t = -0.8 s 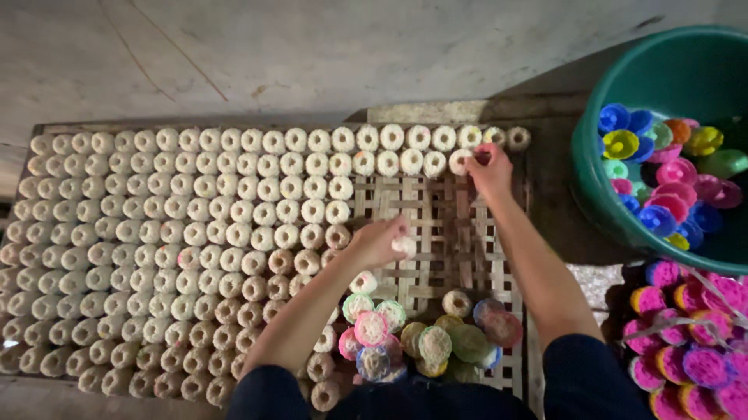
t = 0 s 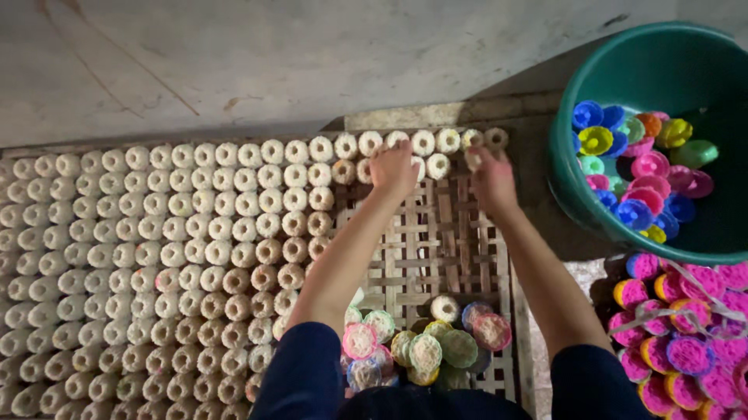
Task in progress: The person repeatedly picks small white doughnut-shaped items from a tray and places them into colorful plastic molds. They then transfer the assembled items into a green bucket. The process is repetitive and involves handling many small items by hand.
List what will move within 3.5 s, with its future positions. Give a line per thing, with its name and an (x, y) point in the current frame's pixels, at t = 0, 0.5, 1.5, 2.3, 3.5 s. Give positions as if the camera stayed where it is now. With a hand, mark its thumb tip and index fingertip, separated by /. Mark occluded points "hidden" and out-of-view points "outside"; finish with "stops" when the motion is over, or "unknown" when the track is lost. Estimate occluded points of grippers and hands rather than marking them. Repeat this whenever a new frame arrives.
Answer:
white doughnut-shaped piece: (475, 157) (465, 165) (462, 188) stops
white doughnut-shaped piece: (444, 308) (444, 308) (448, 321) (490, 181) (495, 187)
white doughnut-shaped piece: hidden hidden (347, 305) (353, 258) (359, 215)
left hand: (419, 164)/(408, 148) (414, 163)/(407, 157) (346, 306)/(355, 292) (353, 257)/(343, 246) (358, 208)/(351, 206)
right hand: (478, 168)/(472, 144) (467, 165)/(478, 157) (452, 324)/(440, 307) (492, 172)/(500, 164) (379, 352)/(375, 342)

